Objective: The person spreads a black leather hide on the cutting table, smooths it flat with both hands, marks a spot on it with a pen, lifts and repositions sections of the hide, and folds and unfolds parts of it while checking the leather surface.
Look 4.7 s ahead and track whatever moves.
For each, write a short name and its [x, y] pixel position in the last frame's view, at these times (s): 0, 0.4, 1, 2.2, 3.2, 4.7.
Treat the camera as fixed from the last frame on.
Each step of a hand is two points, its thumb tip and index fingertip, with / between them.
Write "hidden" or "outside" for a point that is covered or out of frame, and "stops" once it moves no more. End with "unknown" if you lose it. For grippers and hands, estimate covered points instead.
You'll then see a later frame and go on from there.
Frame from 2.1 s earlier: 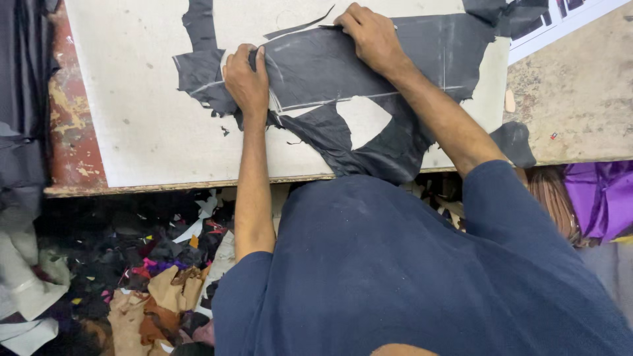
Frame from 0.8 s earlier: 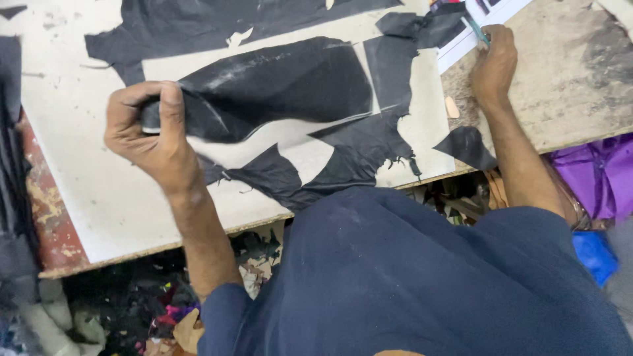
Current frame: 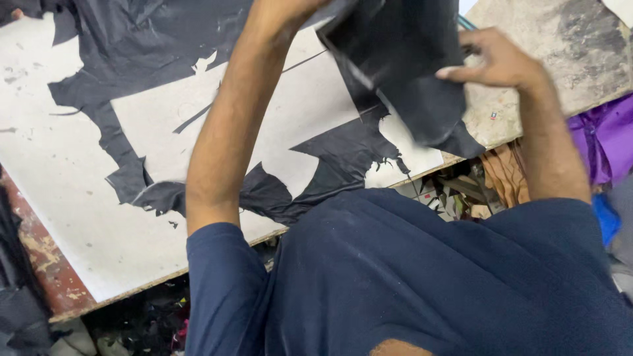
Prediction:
black leather hide: [148, 40] [148, 40] [148, 40] [148, 40] [179, 85] [251, 142]
dark green-black leather panel: [405, 64] hidden hidden outside outside hidden
large ragged black leather offcut: [331, 163] [331, 163] [308, 127] hidden outside outside
right hand: [446, 76]/[441, 56] [493, 28]/[504, 10] [301, 201]/[305, 195] [284, 87]/[276, 64] [394, 43]/[393, 10] [372, 150]/[369, 129]

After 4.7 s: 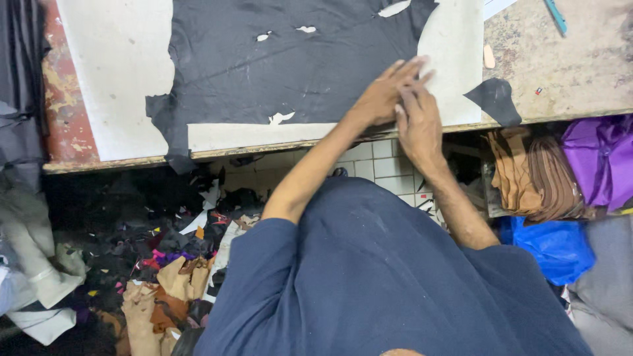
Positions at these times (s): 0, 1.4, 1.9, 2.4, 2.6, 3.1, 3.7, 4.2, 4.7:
black leather hide: [292, 54] [284, 26] stops
dark green-black leather panel: hidden outside [337, 160] [331, 93] [324, 84] [330, 80] [319, 78] stops
left hand: [417, 96]/[433, 57] [288, 41]/[276, 4] [295, 167]/[291, 164] [261, 93]/[246, 72] [255, 95]/[236, 66] [246, 100]/[247, 80] [232, 93]/[237, 76] stops
right hand: [397, 111]/[401, 88] outside [376, 177]/[357, 146] [399, 70]/[407, 53] [405, 67]/[414, 39] [412, 94]/[410, 76] [407, 89]/[402, 74] stops

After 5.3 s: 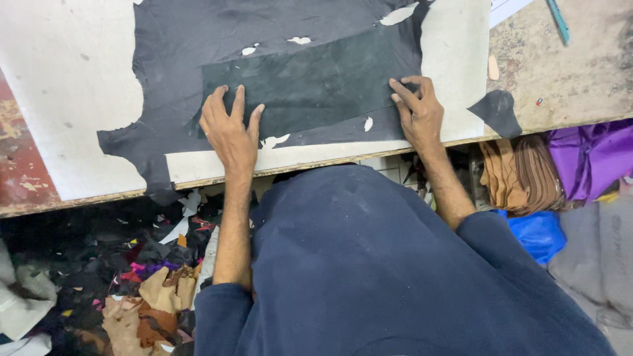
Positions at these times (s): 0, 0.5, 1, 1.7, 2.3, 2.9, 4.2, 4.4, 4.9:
dark green-black leather panel: [302, 84] [304, 85] [348, 116] [294, 84] [302, 91] [300, 89] [308, 83] [305, 84] [304, 87]
left hand: [261, 108]/[242, 88] [261, 101]/[253, 82] [363, 96]/[371, 84] [215, 73]/[192, 73] [227, 110]/[214, 81] [230, 110]/[213, 82] [231, 115]/[213, 76] [229, 117]/[209, 77] [228, 119]/[206, 81]
right hand: [394, 97]/[392, 82] [387, 99]/[399, 82] [323, 125]/[346, 98] [384, 66]/[389, 45] [400, 57]/[393, 53] [379, 95]/[379, 79] [383, 104]/[392, 60] stops

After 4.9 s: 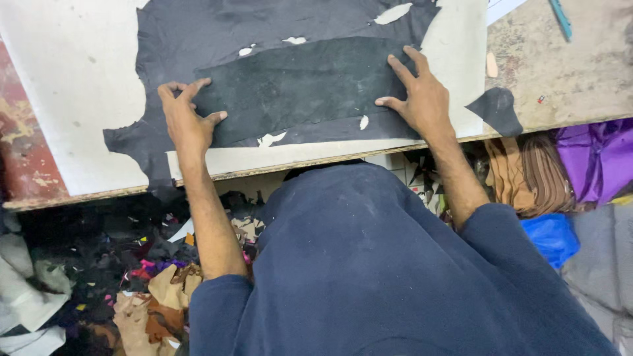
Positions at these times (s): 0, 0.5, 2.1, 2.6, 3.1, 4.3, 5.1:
dark green-black leather panel: [302, 87] [294, 88] [282, 80] [284, 82] [288, 90] [320, 103] [287, 86]
teal pen-shaped cutter: [561, 19] [561, 19] [561, 19] [539, 38] [519, 56] [391, 112] [428, 163]
small black leather corner scrap: hidden hidden hidden hidden hidden [425, 144] [406, 154]
left hand: [228, 119]/[206, 82] [213, 118]/[193, 83] [360, 79]/[385, 38] [370, 63]/[406, 36] [381, 63]/[416, 45] [374, 98]/[425, 64] [382, 68]/[430, 49]
right hand: [378, 105]/[392, 57] [368, 107]/[383, 58] [387, 89]/[400, 46] unknown

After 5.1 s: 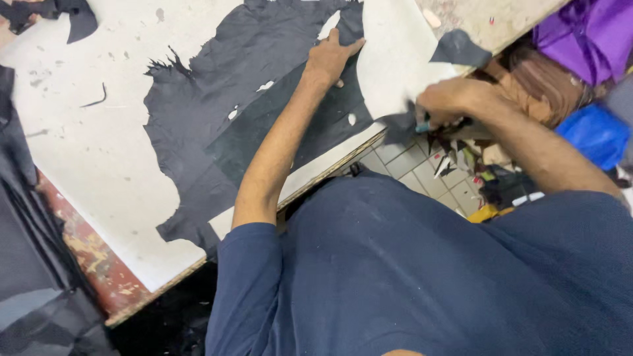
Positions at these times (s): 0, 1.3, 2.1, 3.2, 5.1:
dark green-black leather panel: [272, 124] [296, 97] [273, 117] [286, 106] [278, 113]
narrow black leather strip: hidden hidden hidden [301, 155] [313, 159]
left hand: [341, 69]/[370, 33] [271, 135]/[215, 143] [261, 143]/[203, 149] [237, 166]/[211, 141] [208, 138]/[204, 136]
right hand: [431, 117]/[421, 111] [214, 135]/[202, 134] [296, 64]/[275, 67] [315, 137]/[299, 141] [365, 159]/[347, 156]

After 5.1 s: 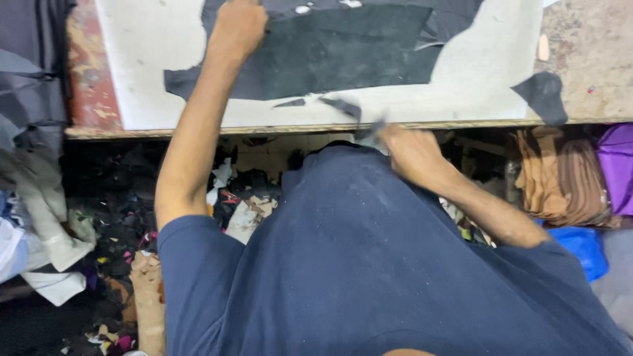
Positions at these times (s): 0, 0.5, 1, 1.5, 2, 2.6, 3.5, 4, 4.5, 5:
dark green-black leather panel: [341, 49] [363, 50] [324, 2] outside outside outside outside outside [356, 17] [389, 24]
black leather panel: hidden hidden [380, 58] [360, 51] [370, 21] outside outside outside outside [392, 30]
teal pen-shaped cutter: hidden [264, 45] [297, 141] [516, 18] [539, 3] outside stops
right hand: [394, 142]/[380, 129] [272, 56]/[271, 37] [306, 147]/[306, 131] [510, 41]/[519, 24] outside outside outside outside [456, 73]/[449, 52] [535, 64]/[550, 44]

